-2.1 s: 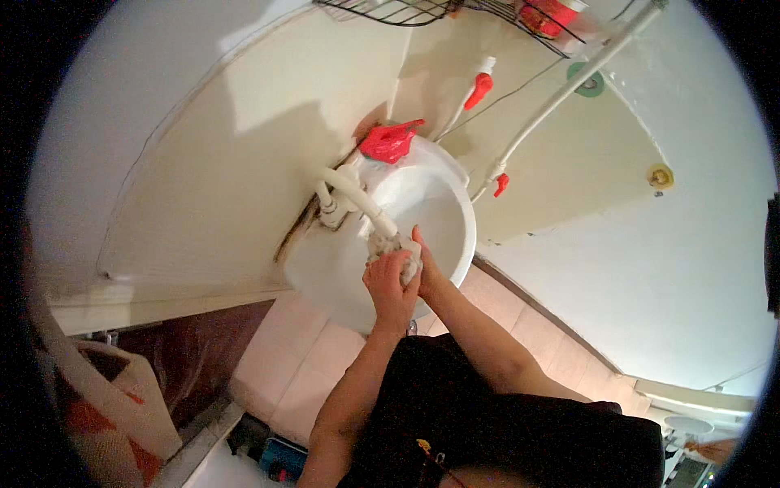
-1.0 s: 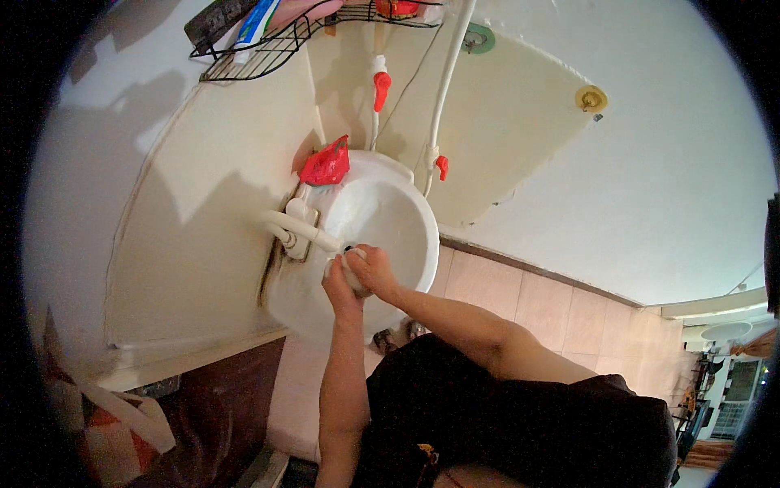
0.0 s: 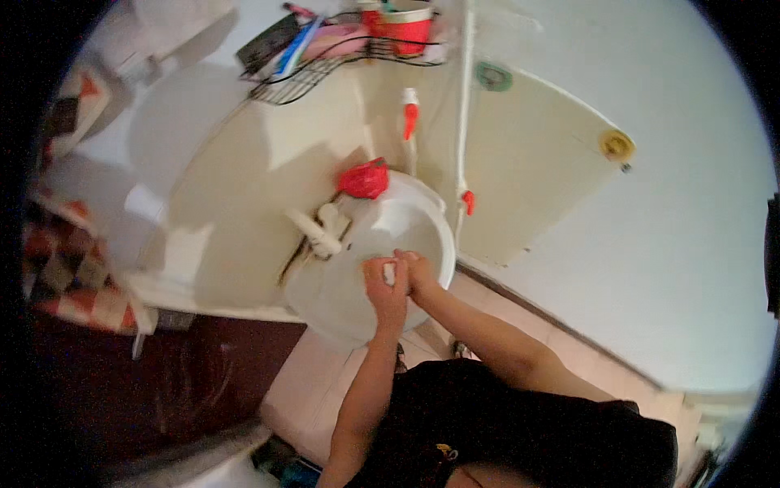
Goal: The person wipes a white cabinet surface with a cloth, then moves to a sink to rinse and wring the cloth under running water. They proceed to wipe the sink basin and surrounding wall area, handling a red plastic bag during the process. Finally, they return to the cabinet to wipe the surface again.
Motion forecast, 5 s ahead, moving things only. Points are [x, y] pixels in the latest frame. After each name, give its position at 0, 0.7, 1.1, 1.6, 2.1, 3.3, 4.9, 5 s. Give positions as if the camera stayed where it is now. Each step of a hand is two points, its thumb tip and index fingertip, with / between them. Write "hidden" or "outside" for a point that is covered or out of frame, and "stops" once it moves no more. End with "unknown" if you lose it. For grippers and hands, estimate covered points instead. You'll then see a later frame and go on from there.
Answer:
white cloth: [391, 272] [399, 273] [395, 274] [428, 254] [403, 282] [383, 241] [362, 277] [368, 279]
left hand: [402, 261]/[393, 257] [378, 257]/[385, 253] [381, 264]/[377, 261] [405, 296]/[382, 280] [382, 250]/[380, 246] [325, 233]/[337, 215] [279, 239]/[302, 235] [278, 235]/[304, 232]
right hand: [398, 252]/[393, 252] [387, 258]/[394, 255] [390, 247]/[389, 252] [462, 205]/[427, 202] [426, 256]/[410, 229] [436, 229]/[423, 217] [441, 241]/[455, 237] [448, 228]/[463, 226]

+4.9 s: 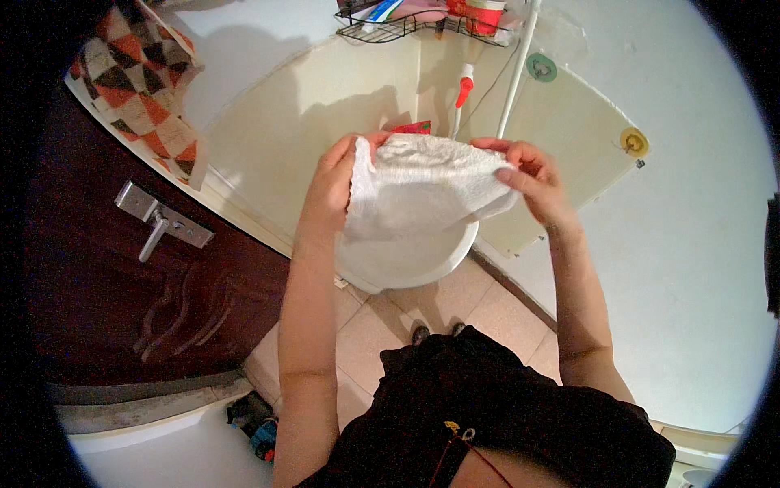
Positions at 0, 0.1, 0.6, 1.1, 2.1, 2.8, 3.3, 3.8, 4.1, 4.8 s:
white cloth: [424, 187] [428, 191] [433, 184] [422, 199] [450, 263] [408, 322] [441, 314] [533, 221] [588, 144] [543, 121]
left hand: [356, 138]/[377, 141] [357, 134]/[378, 139] [343, 127]/[357, 131] [322, 178]/[355, 190] [372, 249]/[375, 239] [410, 290]/[416, 281] [439, 291]/[439, 282] [542, 207]/[530, 196] [593, 133]/[564, 107] [545, 101]/[524, 97]
right hand: [496, 170]/[508, 170] [503, 162]/[514, 164] [508, 168]/[507, 153] [505, 153]/[460, 164] [499, 258]/[488, 248] [408, 298]/[385, 283] [505, 292]/[483, 277] [581, 265]/[572, 254] [595, 249]/[587, 240] [606, 246]/[599, 240]

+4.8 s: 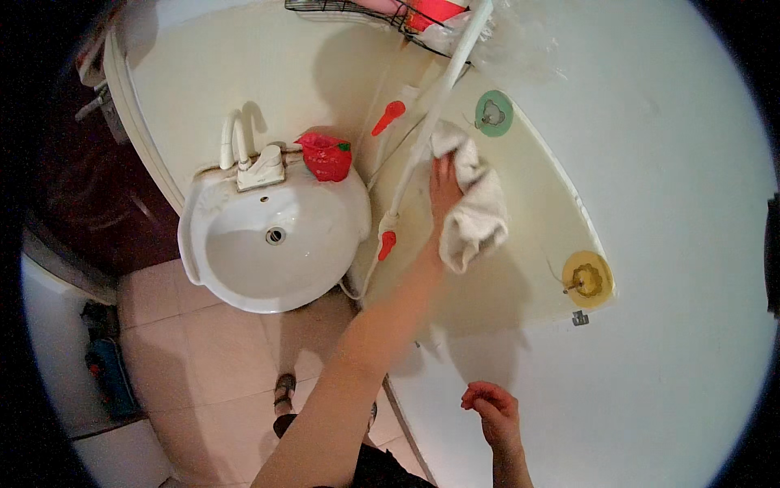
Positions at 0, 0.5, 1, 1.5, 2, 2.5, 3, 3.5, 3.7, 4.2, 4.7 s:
white cloth: [473, 201] [438, 247] [469, 272] [420, 307] [394, 312] [394, 299] [449, 298] [416, 297] [405, 287] [429, 306] [383, 303]
left hand: [488, 176]/[465, 161] [446, 232]/[436, 224] [492, 251]/[469, 225] [422, 296]/[403, 286] [410, 300]/[399, 288] [404, 275]/[388, 263] [449, 286]/[426, 271] [410, 273]/[411, 276] [415, 276]/[410, 269] [411, 285]/[414, 282] [395, 288]/[388, 282]
right hand: [476, 399]/[471, 386] [478, 402]/[472, 388] [465, 402]/[458, 390] [462, 417]/[454, 411] [458, 419]/[451, 414] [461, 420]/[451, 414] [464, 417]/[453, 411] [460, 415]/[453, 410] [462, 418]/[452, 410] [460, 418]/[451, 409] [447, 426]/[437, 417]

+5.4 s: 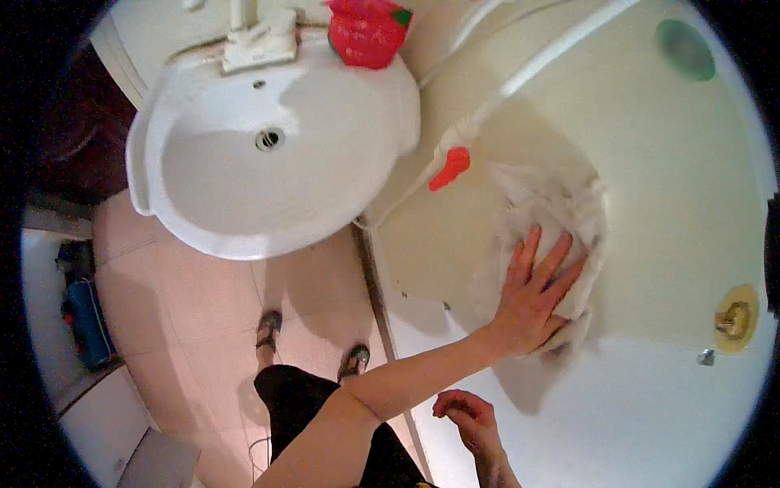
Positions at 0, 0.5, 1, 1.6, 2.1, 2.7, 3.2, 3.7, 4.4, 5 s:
white cloth: [551, 238] [446, 248] [498, 102] [636, 13] [518, 80] [488, 141] [494, 124] hidden [485, 40] outside
left hand: [557, 299]/[561, 242] [414, 227]/[424, 223] [478, 49]/[467, 44] [652, 59]/[635, 17] [555, 103]/[553, 60] [488, 149]/[482, 113] [489, 109]/[488, 84] unknown
right hand: [448, 411]/[440, 397] [448, 410]/[442, 393] [472, 426]/[465, 403] [536, 433]/[525, 405] [521, 446]/[515, 405] [507, 421]/[505, 385] [499, 421]/[498, 388] [508, 415]/[503, 379] [536, 411]/[528, 381] [523, 418]/[514, 373]

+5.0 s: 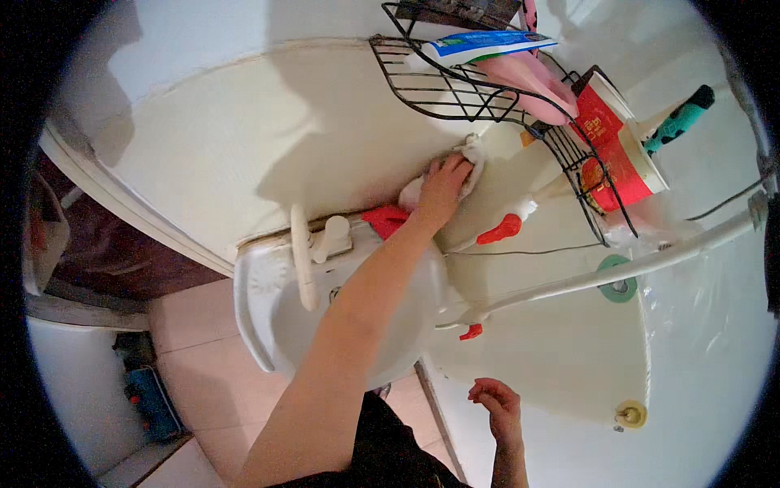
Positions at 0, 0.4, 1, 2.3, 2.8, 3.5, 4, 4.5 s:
white cloth: [453, 168] [459, 102] [371, 171] [197, 229] [160, 200] [248, 243] [225, 280] [361, 356]
left hand: [463, 176]/[471, 160] [471, 123]/[474, 110] [407, 184]/[405, 182] [188, 237]/[190, 219] [153, 212]/[151, 194] [281, 240]/[286, 230] [217, 275]/[219, 263] [349, 341]/[348, 312]
right hand: [481, 391]/[478, 379] [446, 388]/[443, 374] [463, 399]/[461, 387] [443, 369]/[438, 356] [446, 370]/[441, 354] [416, 356]/[412, 344] [431, 348]/[428, 337] [355, 352]/[361, 317]

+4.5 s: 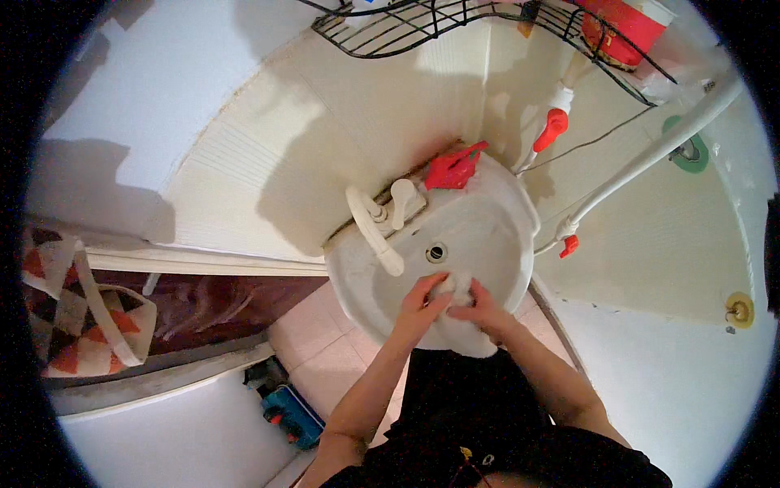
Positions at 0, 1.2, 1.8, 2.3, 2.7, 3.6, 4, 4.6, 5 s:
white cloth: [461, 311] [469, 120] [398, 141] [447, 129] [444, 135] [362, 167] [461, 172] [489, 111] [478, 133]
red plastic bag: [452, 168] [440, 298] [445, 297] [435, 298] [435, 302] [427, 303] [429, 299] [455, 260] [445, 276]
left hand: [445, 299]/[438, 272] [422, 303]/[421, 297] [426, 304]/[426, 297] [412, 307]/[411, 300] [415, 309]/[413, 303] [405, 312]/[404, 306] [408, 305]/[404, 294] [440, 267]/[433, 248] [428, 286]/[424, 275]
right hand: [453, 307]/[453, 274] [462, 108]/[480, 95] [405, 151]/[400, 136] [453, 131]/[460, 116] [448, 125]/[455, 113] [378, 169]/[351, 167] [462, 181]/[455, 162] [490, 126]/[487, 112] [482, 147]/[483, 140]

